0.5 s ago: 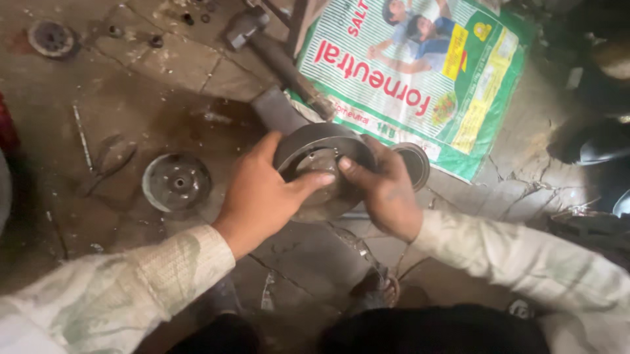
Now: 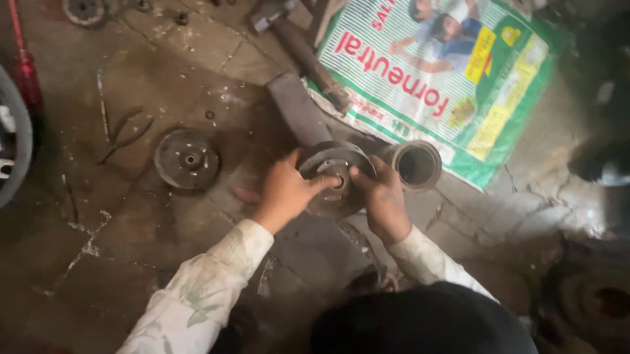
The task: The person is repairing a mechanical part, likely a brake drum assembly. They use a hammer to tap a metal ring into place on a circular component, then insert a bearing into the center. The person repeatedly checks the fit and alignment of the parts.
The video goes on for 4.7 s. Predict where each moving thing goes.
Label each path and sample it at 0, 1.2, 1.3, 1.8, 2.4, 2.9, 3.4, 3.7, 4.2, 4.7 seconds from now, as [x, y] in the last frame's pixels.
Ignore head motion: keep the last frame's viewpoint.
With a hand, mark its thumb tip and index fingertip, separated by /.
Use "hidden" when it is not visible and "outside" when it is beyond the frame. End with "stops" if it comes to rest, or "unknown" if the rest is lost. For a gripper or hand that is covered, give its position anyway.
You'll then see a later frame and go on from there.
round metal drum with center hub: [335, 180] [334, 212] [335, 211] [325, 212] [310, 200] [312, 201] [308, 204] [309, 203] [309, 198] [316, 201]
small hammer with steel handle: hidden [381, 199] [381, 199] [381, 199] [381, 199] [381, 199] [381, 199] [368, 245] [367, 283] [352, 221]
left hand: [339, 181]/[321, 157] [334, 209]/[307, 191] [335, 210]/[311, 194] [327, 210]/[295, 186] [320, 207]/[296, 187] [310, 211]/[286, 194] [310, 206]/[280, 175] [308, 203]/[280, 167] [308, 201]/[282, 162] [316, 204]/[288, 171]
right hand: [357, 167]/[362, 155] [349, 202]/[347, 196] [349, 202]/[346, 198] [335, 198]/[335, 196] [328, 189]/[337, 189] [324, 192]/[333, 191] [316, 221]/[313, 201] [307, 233]/[307, 223] [357, 314]/[359, 284] [346, 252]/[360, 219]

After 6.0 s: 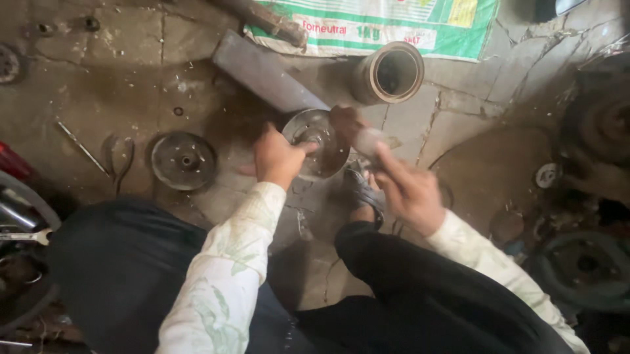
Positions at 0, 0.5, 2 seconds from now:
left hand: [314, 145]/[271, 124] [316, 145]/[273, 127] [317, 148]/[283, 137]
right hand: [385, 178]/[385, 146] [384, 178]/[380, 158] [390, 178]/[389, 150]

